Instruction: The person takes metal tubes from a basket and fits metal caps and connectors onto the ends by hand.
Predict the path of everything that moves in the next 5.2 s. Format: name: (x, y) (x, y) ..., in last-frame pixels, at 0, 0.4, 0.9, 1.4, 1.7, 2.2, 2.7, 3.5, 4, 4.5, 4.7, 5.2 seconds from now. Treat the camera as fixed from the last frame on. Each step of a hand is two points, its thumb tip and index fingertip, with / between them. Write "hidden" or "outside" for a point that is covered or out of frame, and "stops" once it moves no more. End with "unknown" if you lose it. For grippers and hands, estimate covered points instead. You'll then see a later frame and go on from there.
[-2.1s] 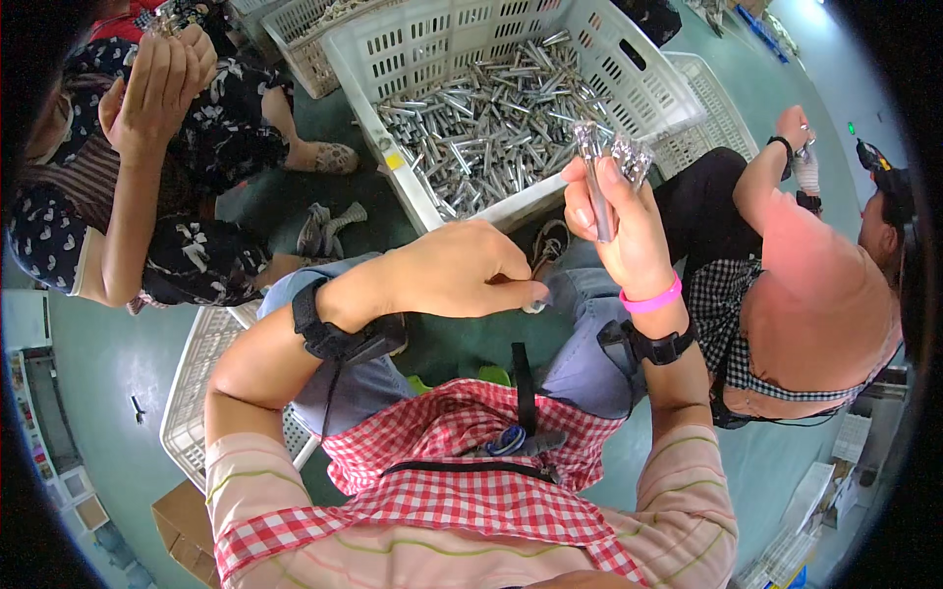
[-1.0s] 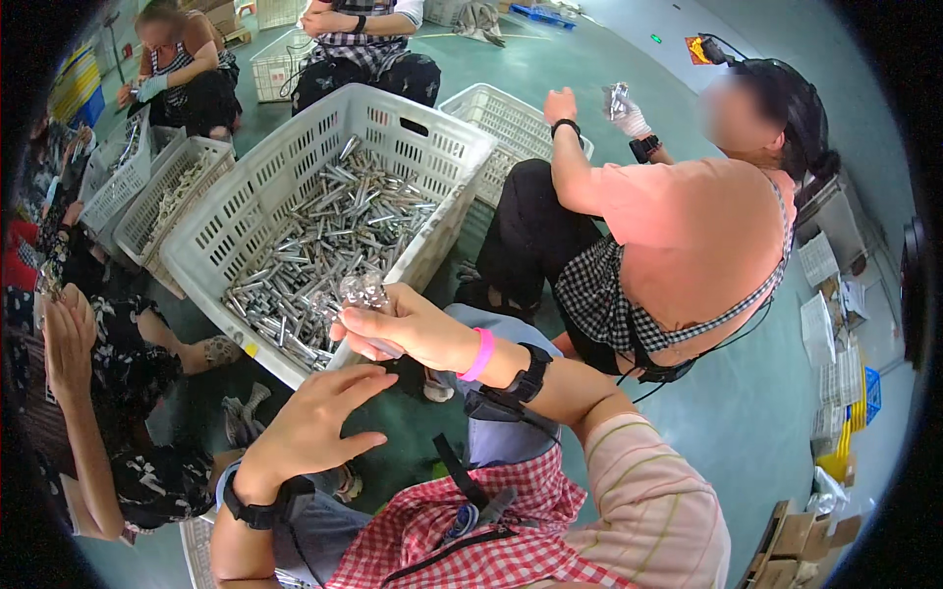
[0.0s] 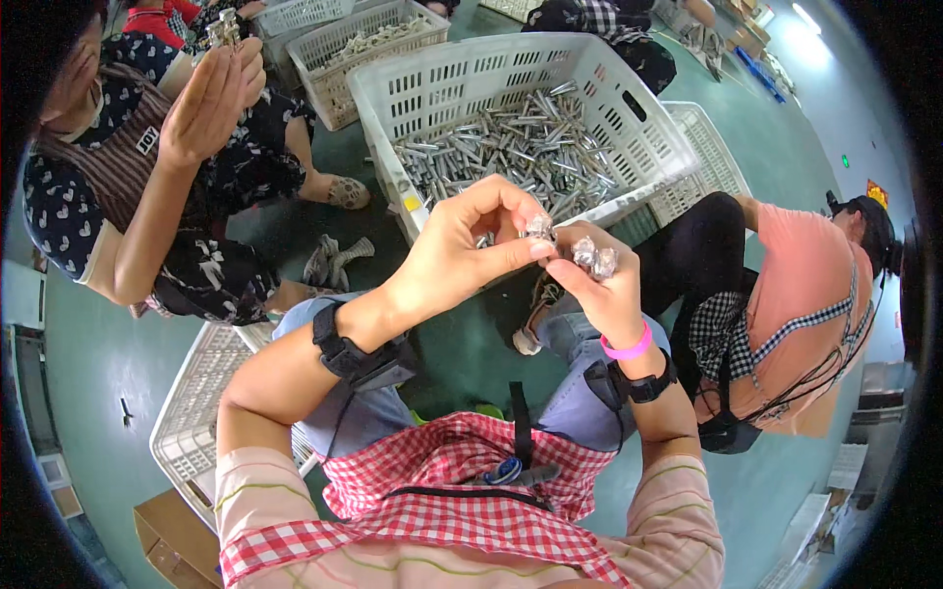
silver metal tube with cap: (539, 234) (552, 244) (535, 230) (536, 260) (543, 271) (541, 251) (539, 270) (525, 249) (528, 253) (523, 281) (524, 275) (467, 187)
silver metal tube with cap: (584, 255) (580, 260) (591, 249) (584, 277) (579, 281) (589, 265) (598, 270) (580, 258) (583, 269) (586, 274) (590, 266) (586, 240)
silver metal tube with cap: (604, 264) (602, 269) (615, 259) (604, 274) (593, 277) (604, 270) (611, 274) (592, 264) (596, 274) (592, 280) (596, 275) (597, 261)
left hand: (539, 250)/(534, 224) (550, 265)/(568, 206) (554, 257)/(567, 212) (552, 289)/(555, 257) (556, 310)/(556, 271) (558, 284)/(564, 249) (568, 305)/(587, 261) (556, 283)/(557, 249) (557, 283)/(573, 224) (562, 302)/(576, 268) (563, 295)/(571, 265) (509, 201)/(529, 209)
right hand: (549, 263)/(548, 246) (545, 260)/(548, 225) (549, 242)/(555, 211) (531, 285)/(528, 270) (558, 313)/(516, 303) (553, 282)/(536, 261) (566, 284)/(543, 257) (553, 268)/(530, 261) (562, 277)/(534, 273) (556, 286)/(529, 279) (559, 279)/(532, 271) (571, 249)/(539, 214)

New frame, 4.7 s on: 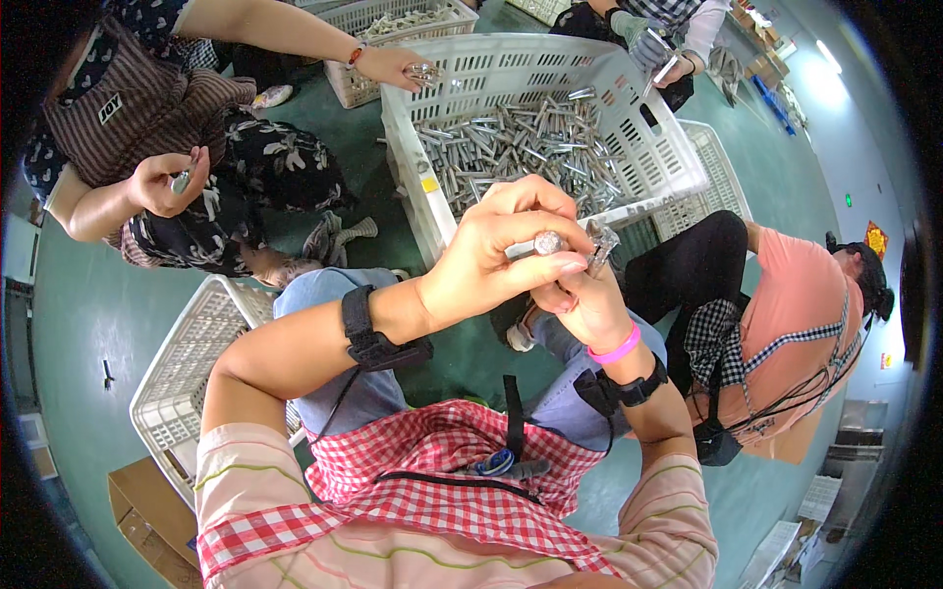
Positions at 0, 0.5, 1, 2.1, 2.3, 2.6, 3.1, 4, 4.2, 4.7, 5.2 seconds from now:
silver metal tube with cap: (535, 246) (487, 155) (528, 185) (531, 220) (535, 235) (534, 229) (532, 222) (530, 155) (529, 163) (524, 176) (526, 180)
silver metal tube with cap: (598, 247) (596, 222) (561, 203) (561, 241) (566, 250) (564, 245) (563, 230) (571, 211) stops
silver metal tube with cap: (604, 256) (605, 244) (607, 254) (595, 272) (596, 275) (588, 281) (589, 247) (593, 228) (596, 227) (578, 233) (588, 232)
left hand: (572, 268)/(581, 241) (527, 171)/(544, 183) (559, 220)/(560, 197) (572, 255)/(570, 230) (580, 273)/(582, 248) (573, 266)/(577, 237) (570, 254)/(574, 218) (541, 176)/(581, 169) (542, 159)/(580, 189) (567, 212)/(562, 195) (573, 230)/(557, 192)
right hand: (568, 256)/(541, 249) (581, 227)/(552, 196) (578, 241)/(562, 201) (594, 244)/(548, 249) (607, 233)/(550, 252) (608, 236)/(545, 258) (587, 219)/(536, 235) (596, 198)/(549, 241) (597, 193)/(554, 239) (597, 186)/(527, 216) (594, 193)/(536, 216)

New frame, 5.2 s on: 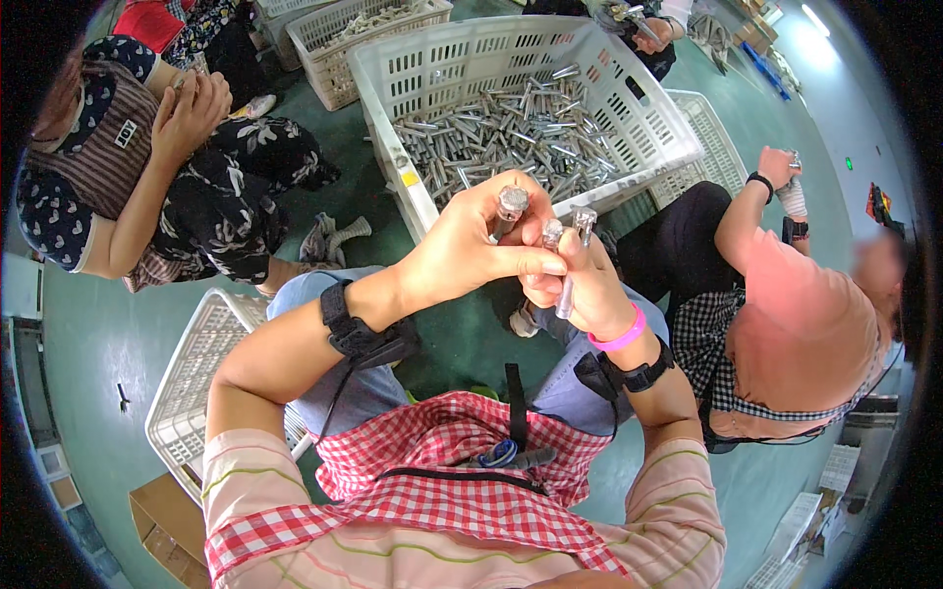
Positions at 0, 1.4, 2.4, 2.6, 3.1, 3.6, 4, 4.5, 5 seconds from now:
silver metal tube with cap: (508, 211) (494, 265) (524, 283) (521, 290) (503, 277) (514, 275) (526, 279) (516, 269) (517, 284)
silver metal tube with cap: (551, 236) (575, 221) (570, 227) (595, 210) (574, 219) (575, 224) (571, 222) (568, 222) (609, 186)
silver metal tube with cap: (575, 262) (606, 232) (601, 237) (612, 244) (609, 237) (602, 239) (597, 241) (600, 234) (623, 220)
left hand: (558, 264)/(541, 221) (543, 228)/(555, 207) (540, 234)/(547, 217) (546, 242)/(549, 227) (542, 236)/(545, 215) (538, 232)/(541, 214) (531, 234)/(541, 221) (534, 241)/(546, 214) (542, 244)/(552, 222)
right hand: (580, 224)/(522, 242) (562, 231)/(559, 230) (556, 239)/(562, 248) (581, 223)/(563, 250) (562, 231)/(566, 232) (555, 233)/(570, 231) (554, 232)/(571, 225) (552, 235)/(567, 253) (598, 192)/(583, 220)

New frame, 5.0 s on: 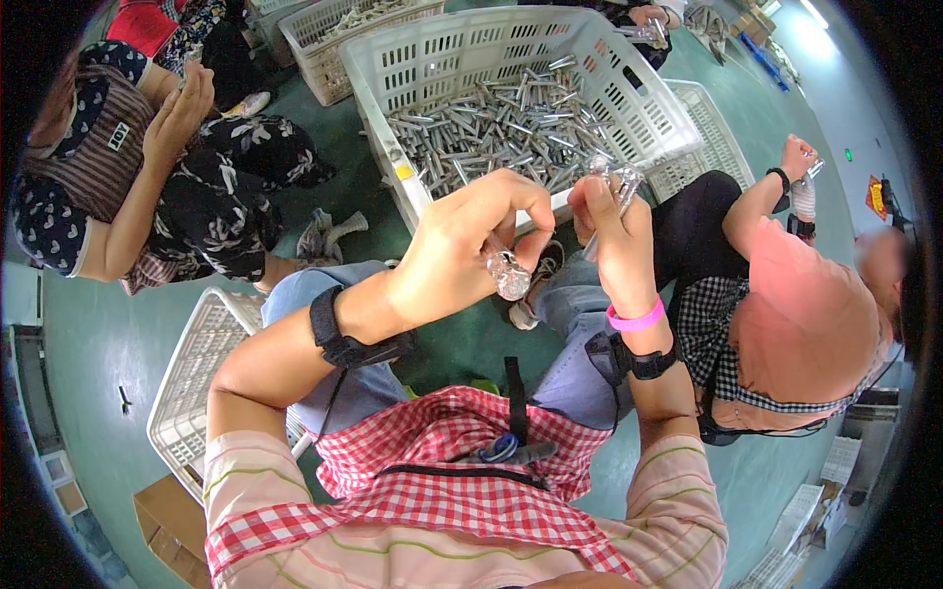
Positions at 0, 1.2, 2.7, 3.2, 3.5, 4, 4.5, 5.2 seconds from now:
silver metal tube with cap: (505, 272) (481, 184) (510, 260) (505, 256) (503, 237) (507, 250) (513, 250) (499, 235)
silver metal tube with cap: (598, 172) (565, 189) (574, 217) (572, 221) (553, 214) (544, 219) (558, 234) (558, 228)
silver metal tube with cap: (614, 206) (601, 216) (610, 231) (609, 238) (590, 230) (592, 234) (586, 239) (566, 240)
left hand: (531, 232)/(538, 209) (535, 200)/(530, 163) (544, 251)/(574, 194) (548, 256)/(566, 205) (548, 237)/(553, 200) (547, 231)/(550, 202) (548, 244)/(563, 213) (550, 249)/(548, 213)
right hand: (587, 178)/(574, 208) (555, 210)/(551, 184) (567, 218)/(552, 213) (556, 218)/(558, 212) (543, 219)/(552, 202) (588, 211)/(532, 199) (577, 198)/(529, 216) (577, 192)/(524, 217)

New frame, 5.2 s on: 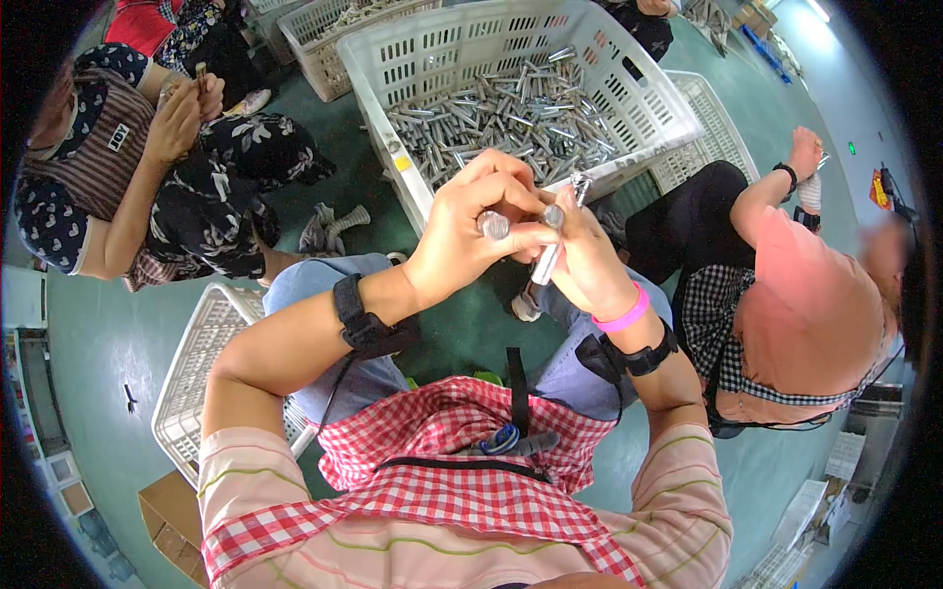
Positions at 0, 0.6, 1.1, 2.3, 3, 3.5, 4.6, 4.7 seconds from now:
silver metal tube with cap: (492, 225) (449, 146) (484, 188) (501, 215) (482, 185) (499, 214) (493, 210) (502, 224)
silver metal tube with cap: (551, 218) (476, 151) (507, 171) (529, 195) (504, 172) (530, 194) (524, 204) (535, 222)
silver metal tube with cap: (560, 230) (586, 200) (566, 214) (566, 227) (558, 214) (582, 221) (571, 246) (565, 248)
left hand: (544, 239)/(540, 202) (499, 141)/(505, 159) (552, 222)/(555, 189) (536, 230)/(535, 227) (536, 206)/(533, 221) (552, 228)/(555, 217) (561, 258)/(565, 226) (564, 261)/(570, 226)
right hand: (570, 181)/(518, 208) (551, 194)/(543, 205) (538, 216)/(543, 208) (572, 223)/(573, 203) (547, 227)/(554, 212) (587, 225)/(560, 245) (593, 228)/(571, 289) (591, 230)/(567, 296)

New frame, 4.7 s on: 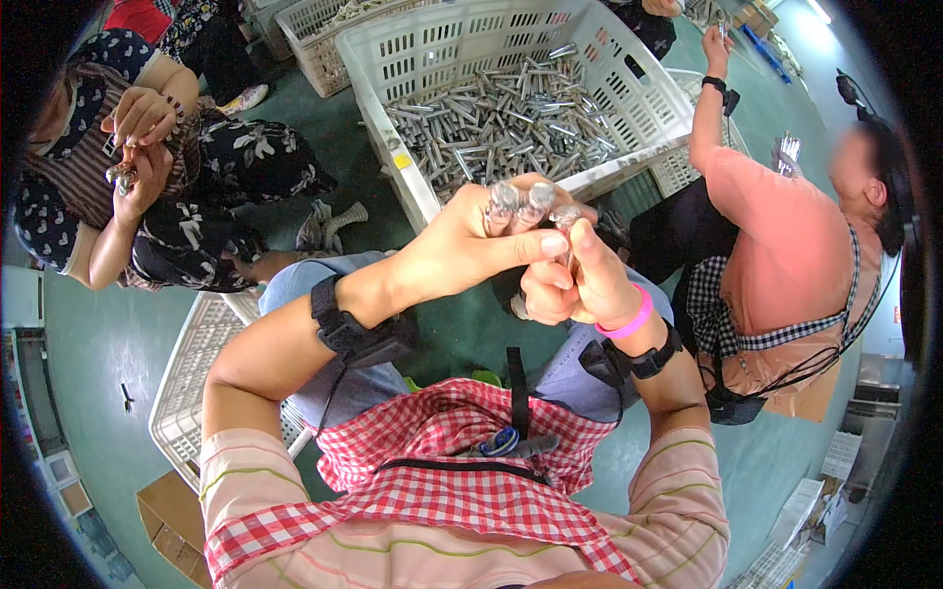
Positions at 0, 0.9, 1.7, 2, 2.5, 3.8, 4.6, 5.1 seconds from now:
silver metal tube with cap: (501, 206) (482, 185) (486, 176) (484, 179) (491, 187) (486, 167) (472, 168) (488, 187)
silver metal tube with cap: (535, 203) (514, 173) (520, 164) (516, 169) (523, 172) (516, 161) (506, 151) (525, 177)
silver metal tube with cap: (566, 230) (563, 212) (555, 223) (559, 223) (553, 229) (562, 221) (541, 216) (558, 219)
left hand: (566, 241)/(571, 209) (545, 199)/(540, 213) (548, 205)/(538, 215) (542, 207)/(523, 212) (539, 203)/(538, 187) (551, 204)/(547, 192) (543, 198)/(540, 190) (559, 245)/(552, 208)
right hand: (592, 210)/(569, 282) (559, 213)/(544, 228) (592, 196)/(541, 251) (586, 189)/(549, 253) (602, 179)/(537, 235) (601, 171)/(566, 256) (576, 188)/(530, 243) (586, 197)/(548, 257)

